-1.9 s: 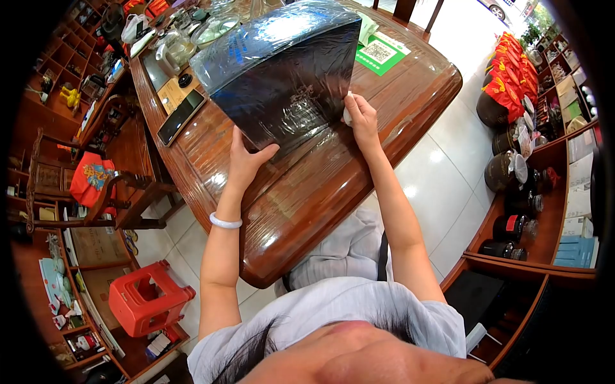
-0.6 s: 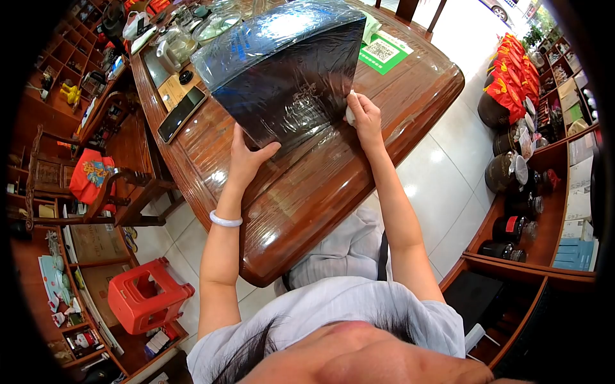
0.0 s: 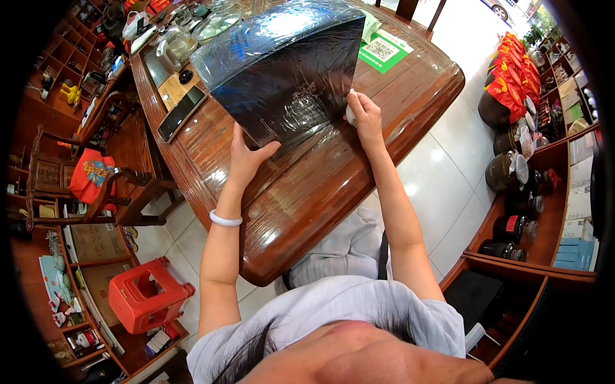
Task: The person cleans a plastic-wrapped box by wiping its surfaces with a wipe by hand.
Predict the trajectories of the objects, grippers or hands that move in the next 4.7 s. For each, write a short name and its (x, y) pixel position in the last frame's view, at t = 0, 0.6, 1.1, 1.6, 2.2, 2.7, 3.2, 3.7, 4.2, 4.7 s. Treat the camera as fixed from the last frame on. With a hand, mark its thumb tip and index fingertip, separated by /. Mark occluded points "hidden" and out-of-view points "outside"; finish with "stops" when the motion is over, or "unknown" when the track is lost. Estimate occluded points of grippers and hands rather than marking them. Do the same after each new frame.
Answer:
plastic-wrapped dark blue box: (283, 75) (284, 75) (283, 75) (282, 77) (279, 79) (272, 82) (270, 81) (271, 76) stops
left hand: (278, 144)/(254, 114) (277, 143)/(254, 114) (277, 144)/(254, 115) (277, 145)/(254, 116) (276, 145)/(256, 119) (276, 145)/(262, 124) stops

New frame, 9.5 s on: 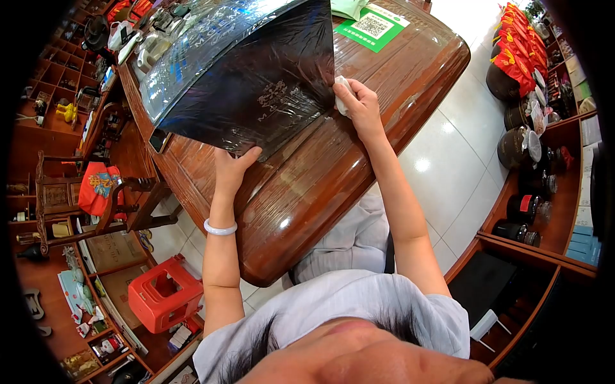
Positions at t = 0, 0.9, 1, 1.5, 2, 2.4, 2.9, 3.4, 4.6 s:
plastic-wrapped dark blue box: (245, 74) (244, 77) (244, 77) (243, 78) (242, 80) (240, 85) (232, 89) (239, 84) (262, 67)
white wipe: (341, 96) (341, 96) (341, 95) (341, 96) (341, 96) (341, 97) (341, 94) (342, 94) (352, 114)
left hand: (260, 147)/(244, 127) (259, 147)/(243, 128) (259, 147)/(244, 129) (259, 148)/(245, 130) (258, 148)/(244, 131) (256, 149)/(243, 132) (252, 152)/(239, 136) (255, 149)/(242, 132) (255, 146)/(220, 117)

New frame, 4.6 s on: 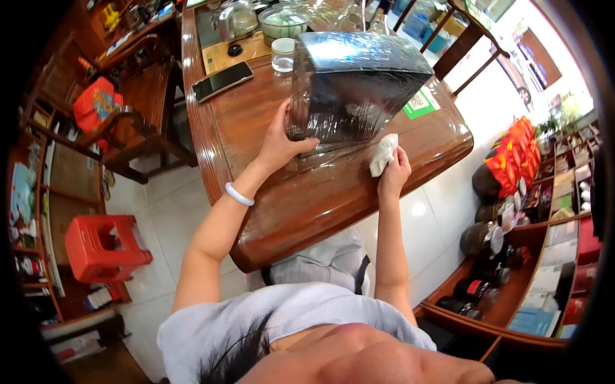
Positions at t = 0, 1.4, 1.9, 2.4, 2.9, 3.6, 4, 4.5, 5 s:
white wipe: (383, 155) (289, 143) (287, 119) (289, 161) (283, 141) hidden hidden hidden (294, 143)
left hand: (315, 140)/(295, 103) (286, 138)/(283, 134) (288, 114)/(286, 112) (288, 142)/(290, 132) (283, 142)/(285, 132) (287, 144)/(287, 141) (290, 148)/(289, 146) (290, 160)/(291, 156) (285, 136)/(284, 126)
right hand: (392, 147)/(387, 143) (389, 120)/(375, 107) stops

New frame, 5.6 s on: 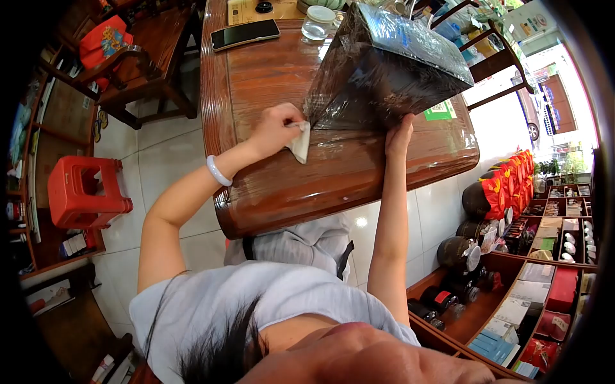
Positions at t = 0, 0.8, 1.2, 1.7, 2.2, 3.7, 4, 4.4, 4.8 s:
white wipe: (300, 141) (299, 135) (303, 120) hidden hidden (296, 147) stops
left hand: (301, 127)/(299, 125) (298, 123)/(299, 120) (307, 120)/(304, 110) (306, 120)/(302, 118) (307, 126)/(303, 122) (312, 116)/(311, 127) (312, 121)/(310, 129) (318, 123)/(310, 129) (321, 125)/(311, 128)

